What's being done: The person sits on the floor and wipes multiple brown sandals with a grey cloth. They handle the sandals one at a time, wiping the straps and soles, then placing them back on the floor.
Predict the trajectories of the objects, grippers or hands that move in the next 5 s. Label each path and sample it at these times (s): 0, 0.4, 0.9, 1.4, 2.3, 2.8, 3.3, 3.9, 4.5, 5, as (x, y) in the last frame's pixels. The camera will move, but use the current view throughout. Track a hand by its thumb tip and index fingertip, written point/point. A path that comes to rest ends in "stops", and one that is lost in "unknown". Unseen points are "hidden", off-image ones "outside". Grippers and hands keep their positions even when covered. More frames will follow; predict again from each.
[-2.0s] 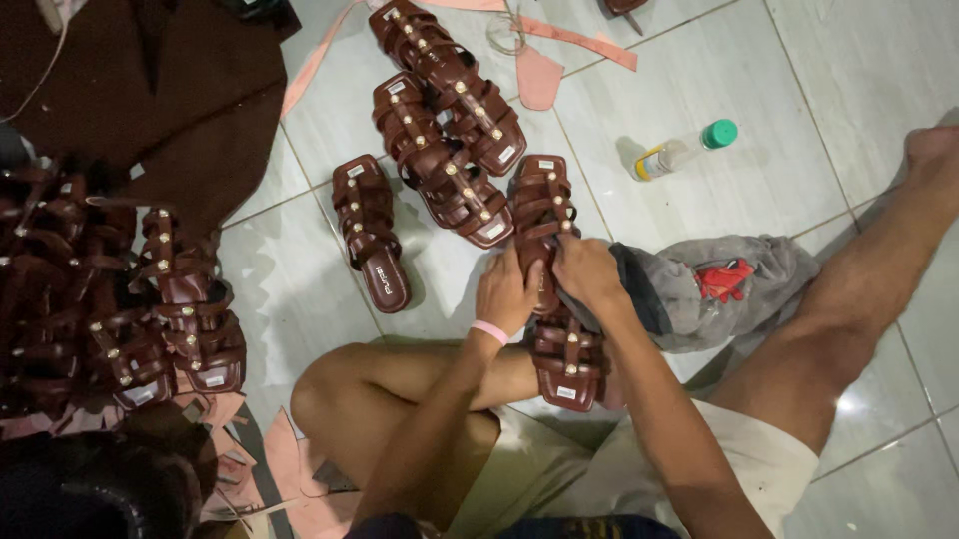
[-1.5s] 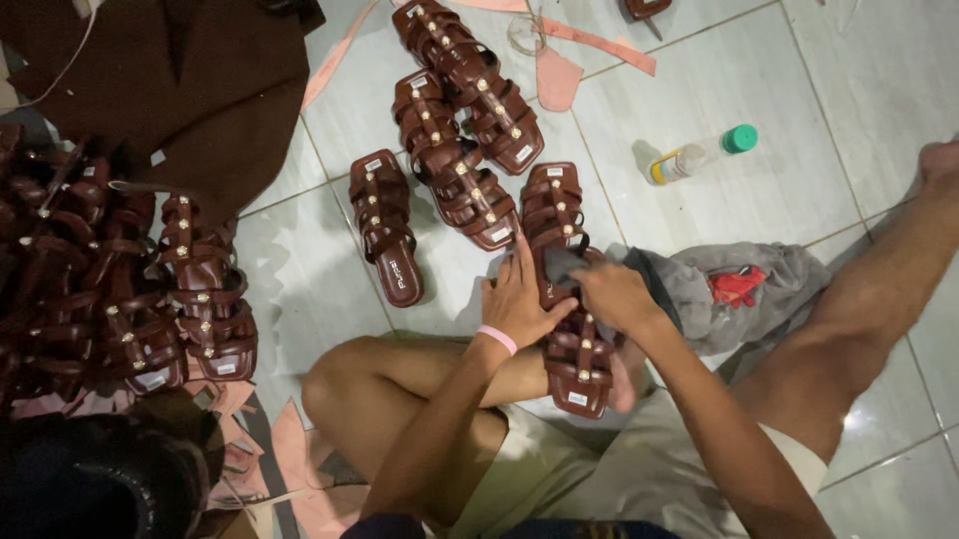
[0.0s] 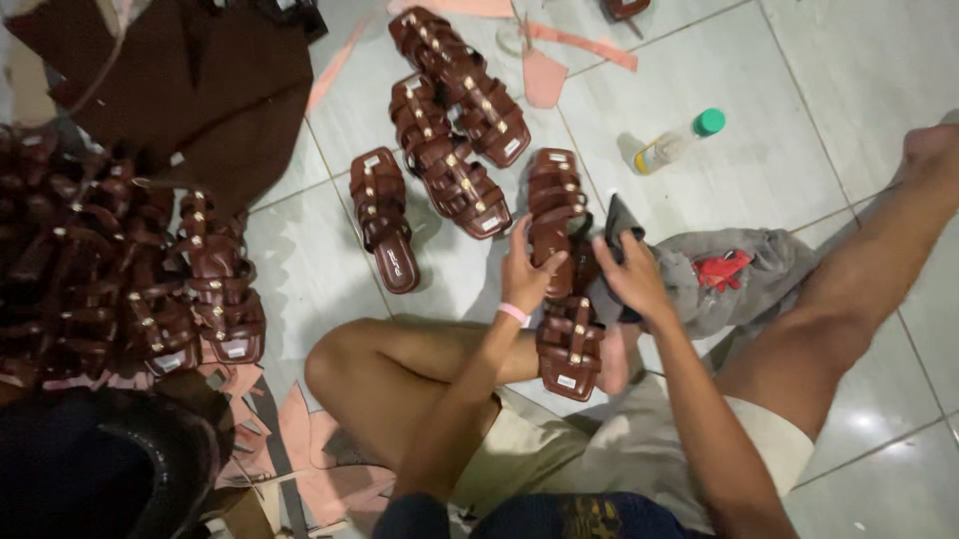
grey cloth with red print: (710, 279) (721, 283) (712, 253) (726, 261) (718, 261) (714, 282) (764, 280) (719, 252) (720, 283) (693, 280)
brown studded sandal: (554, 219) (612, 213) (644, 213) (658, 238) hidden (723, 285) (658, 213) (615, 221) (562, 200) (557, 187)
brown studded sandal: (569, 344) (569, 344) (569, 344) (569, 344) (569, 344) (569, 344) (569, 344) (569, 344) (569, 344) (583, 310)
left hand: (563, 257)/(527, 215) (578, 264)/(563, 203) (588, 281)/(597, 262) (603, 278)/(610, 236) (609, 358)/(633, 280) (564, 285)/(572, 203) (561, 223)/(567, 197) (542, 240)/(538, 209) (530, 232)/(503, 203) (567, 358)/(549, 333)
right hand: (597, 248)/(609, 249) (626, 233)/(638, 217) (640, 228)/(661, 235) (650, 251)/(677, 229) (743, 257)/(752, 236) (621, 322)/(633, 315) (688, 262)/(690, 232) (655, 214)/(665, 203) (804, 282)/(799, 282) (724, 266)/(722, 269)

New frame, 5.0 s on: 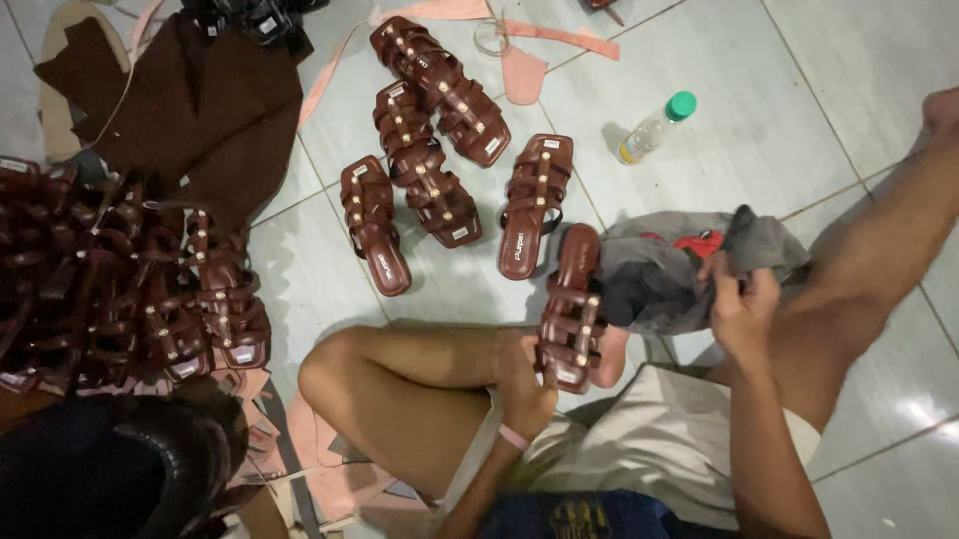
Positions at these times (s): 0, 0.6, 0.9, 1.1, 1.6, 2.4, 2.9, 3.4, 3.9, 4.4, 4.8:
grey cloth with red print: (692, 273) (700, 257) (681, 260) (664, 268) (670, 269) (665, 277) (673, 280) stops
brown studded sandal: (569, 310) (509, 311) (503, 268) (517, 262) (507, 267) (507, 274) (511, 279) (508, 268) (510, 274) (502, 269) (516, 283)
left hand: (560, 358)/(542, 333) (435, 281)/(427, 241) (424, 248)/(450, 235) (464, 249)/(493, 220) (485, 264)/(516, 238) (473, 263)/(533, 259) (476, 267)/(534, 256) (481, 270)/(527, 254) (481, 286)/(529, 257) (471, 273)/(521, 257) (480, 271)/(534, 259)
right hand: (725, 257)/(723, 260) (620, 289)/(632, 283) (576, 291)/(574, 287) (545, 317)/(547, 314) (544, 318)/(551, 306) (550, 335)/(543, 314) (544, 342)/(536, 316) (540, 325)/(540, 312) (559, 353)/(556, 335) (547, 362)/(543, 344) (550, 337)/(542, 320)

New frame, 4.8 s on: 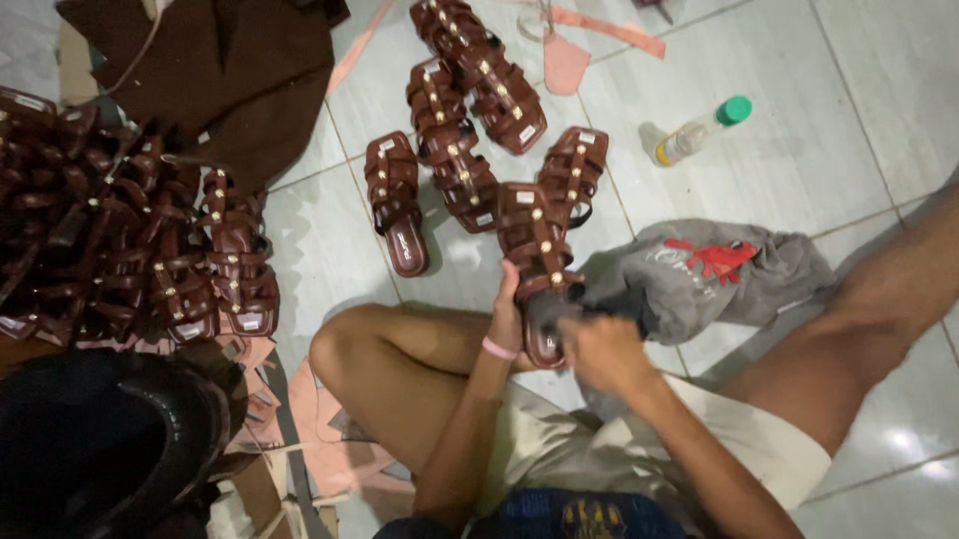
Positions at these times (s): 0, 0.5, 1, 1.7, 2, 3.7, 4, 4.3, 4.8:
grey cloth with red print: (698, 281) (715, 284) (714, 285) (696, 290) (704, 283) (667, 253) (673, 263) (692, 274) (767, 289)
brown studded sandal: (535, 273) (569, 336) (592, 292) (578, 265) (570, 216) (590, 159) stops
brown studded sandal: (232, 210) (232, 210) (232, 210) (232, 210) (232, 210) (232, 210) (221, 239) (247, 290) (359, 345)
brown studded sandal: (243, 279) (243, 279) (243, 279) (243, 279) (243, 279) (243, 279) (181, 324) (201, 419) (297, 526)
left hand: (504, 258)/(557, 250) (577, 315)/(582, 317) (525, 230)/(528, 217) (535, 266)/(537, 234) (531, 261)/(539, 237) (264, 274)/(198, 277) (254, 284)/(198, 294) (249, 343)/(202, 352) (384, 410)/(297, 361)
right hand: (566, 330)/(559, 313) (633, 310)/(650, 298) (664, 299)/(664, 302) (612, 328)/(613, 318) (598, 275)/(591, 270) (695, 146)/(714, 152) (685, 165)/(711, 163) (732, 164)/(761, 178) (911, 255)/(874, 249)

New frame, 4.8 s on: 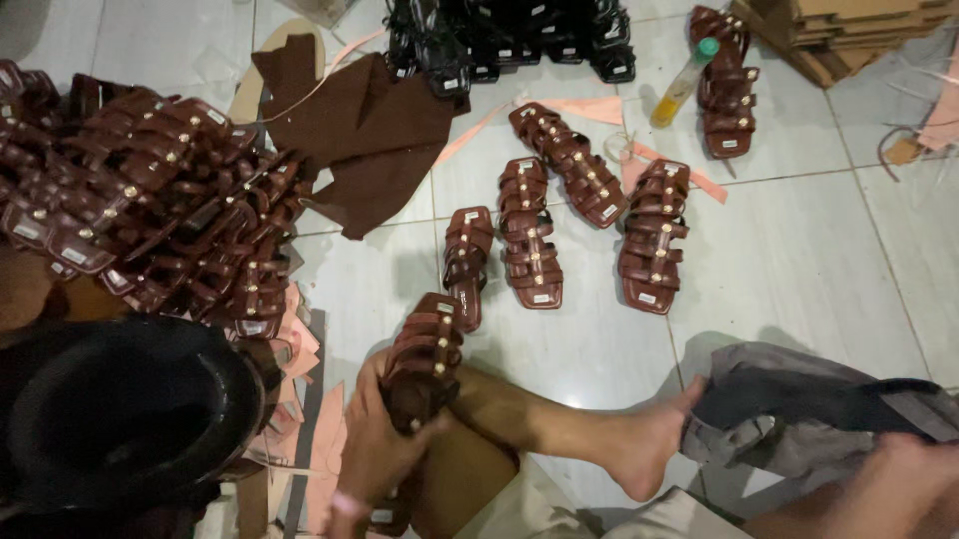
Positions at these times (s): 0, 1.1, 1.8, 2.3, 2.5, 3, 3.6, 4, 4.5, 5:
grey cloth with red print: (809, 419) (767, 402) (738, 396) (749, 400) (748, 399) (754, 403) (751, 409) (749, 406) (753, 436) (757, 409)
brown studded sandal: (421, 364) (550, 296) (598, 319) (599, 329) (592, 330) (596, 329) (596, 338) (596, 333) (595, 280) (597, 267)
brown studded sandal: (387, 479) (580, 382) (580, 382) (580, 382) (580, 382) (580, 382) (580, 382) (580, 382) (580, 382) (618, 372)
left hand: (439, 424)/(381, 356) (544, 307)/(542, 286) (588, 334)/(577, 311) (592, 342)/(584, 320) (582, 336)/(577, 319) (581, 341)/(580, 323) (592, 354)/(585, 329) (584, 343)/(579, 319) (576, 331)/(544, 294) (529, 362)/(522, 340)
right hand: outside/(922, 404) (829, 368)/(834, 384) (616, 374)/(615, 344) (616, 348)/(618, 339) (613, 365)/(607, 337) (611, 361)/(609, 333) (614, 367)/(610, 350) (612, 384)/(611, 352) (771, 449)/(752, 448) (647, 397)/(656, 376)

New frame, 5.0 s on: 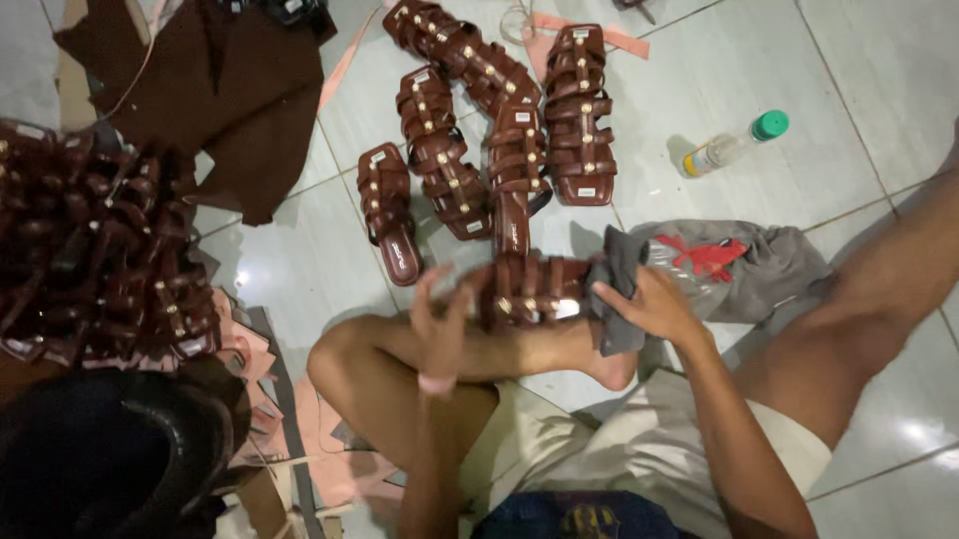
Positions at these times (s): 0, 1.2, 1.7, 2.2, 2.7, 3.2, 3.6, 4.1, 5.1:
grey cloth with red print: (707, 274) (674, 276) (675, 282) (681, 275) (681, 274) (680, 269) (678, 269) (677, 266) (677, 285)
brown studded sandal: (532, 293) (491, 283) (493, 280) (495, 277) (498, 283) (503, 282) (504, 284) (502, 280) (508, 313)
left hand: (466, 297)/(455, 277) (433, 234)/(493, 224) (433, 230)/(494, 222) (442, 232)/(507, 224) (444, 227)/(510, 227) (451, 228)/(516, 238) (449, 229)/(515, 239) (454, 230)/(522, 238) (471, 362)/(465, 345)
right hand: (598, 293)/(604, 268) (560, 360)/(554, 328) (529, 354)/(525, 329) (528, 323)/(530, 310) (524, 311)/(537, 312) (515, 312)/(517, 300) (518, 314)/(520, 312) (516, 312)/(522, 308) (624, 332)/(620, 329)

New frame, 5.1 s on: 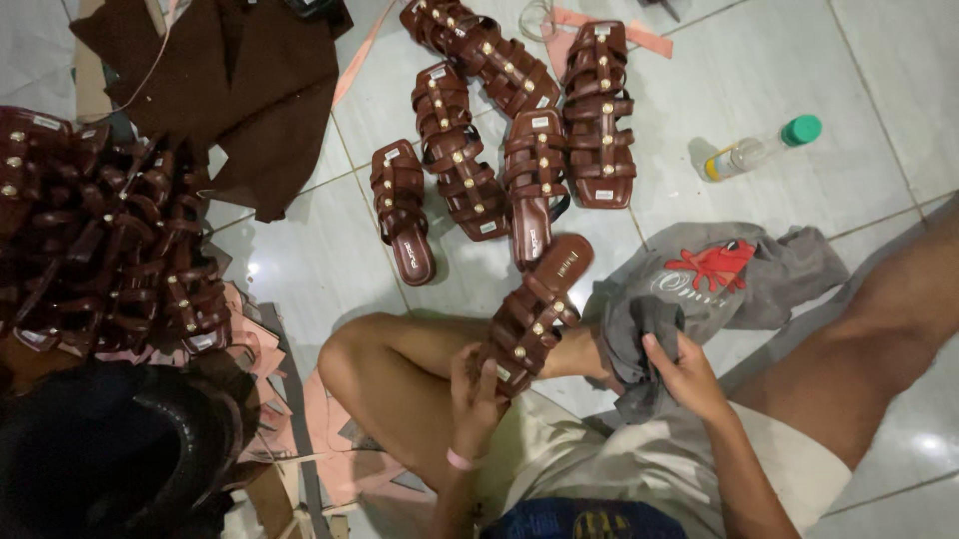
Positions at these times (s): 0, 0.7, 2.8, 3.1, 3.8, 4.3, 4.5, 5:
grey cloth with red print: (704, 292) (709, 294) hidden hidden hidden (790, 263) (800, 232) (803, 252)
brown studded sandal: (530, 317) (555, 239) hidden hidden hidden (597, 213) stops
bunch of brown sandals: hidden (23, 219) (23, 219) (27, 236) (27, 209) (618, 385) (663, 328) (631, 322)
left hand: (491, 365)/(486, 347) (562, 283)/(526, 264) (67, 247)/outside (74, 251)/outside (63, 268)/outside (655, 488)/(606, 399) (701, 404)/(648, 333) (675, 379)/(644, 332)
right hand: (648, 339)/(644, 335) (682, 297)/(697, 288) unknown

